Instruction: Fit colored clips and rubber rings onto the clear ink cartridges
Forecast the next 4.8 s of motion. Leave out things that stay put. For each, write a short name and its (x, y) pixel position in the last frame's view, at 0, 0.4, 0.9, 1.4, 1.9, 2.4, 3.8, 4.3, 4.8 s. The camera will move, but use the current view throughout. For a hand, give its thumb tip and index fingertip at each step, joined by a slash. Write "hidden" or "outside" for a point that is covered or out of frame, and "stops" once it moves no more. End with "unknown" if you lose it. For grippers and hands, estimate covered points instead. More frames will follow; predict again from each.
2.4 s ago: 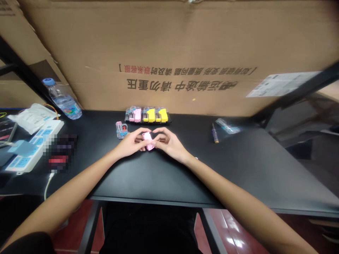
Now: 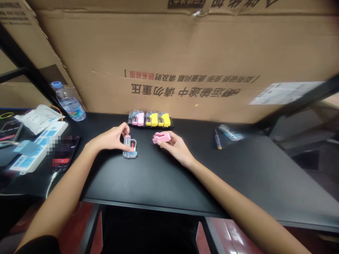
pink plastic clip: (162, 138) (162, 138) (161, 142) (158, 143) (158, 142) (163, 138) (156, 136) stops
clear ink cartridge: (130, 147) (144, 142) (146, 140) (147, 139) (148, 139) (152, 135) (149, 133) stops
left hand: (133, 150)/(128, 134) (147, 149)/(147, 137) (147, 148)/(147, 138) (150, 147)/(149, 136) (151, 147)/(150, 136) (146, 135)/(147, 130) (151, 143)/(150, 140) (152, 145)/(148, 143) (152, 144)/(149, 144)

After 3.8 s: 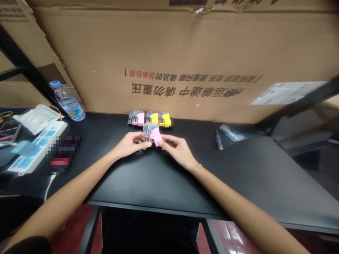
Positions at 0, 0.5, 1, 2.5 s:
pink plastic clip: (157, 137) (157, 137) (156, 136) (148, 115)
clear ink cartridge: (149, 133) (150, 133) (149, 133) (142, 113)
left hand: (152, 144)/(150, 141) (152, 145)/(149, 144) (153, 144)/(149, 144) (136, 132)/(138, 129)
right hand: (159, 140)/(156, 135) (157, 141)/(160, 131) (156, 143)/(158, 131) (151, 134)/(148, 130)

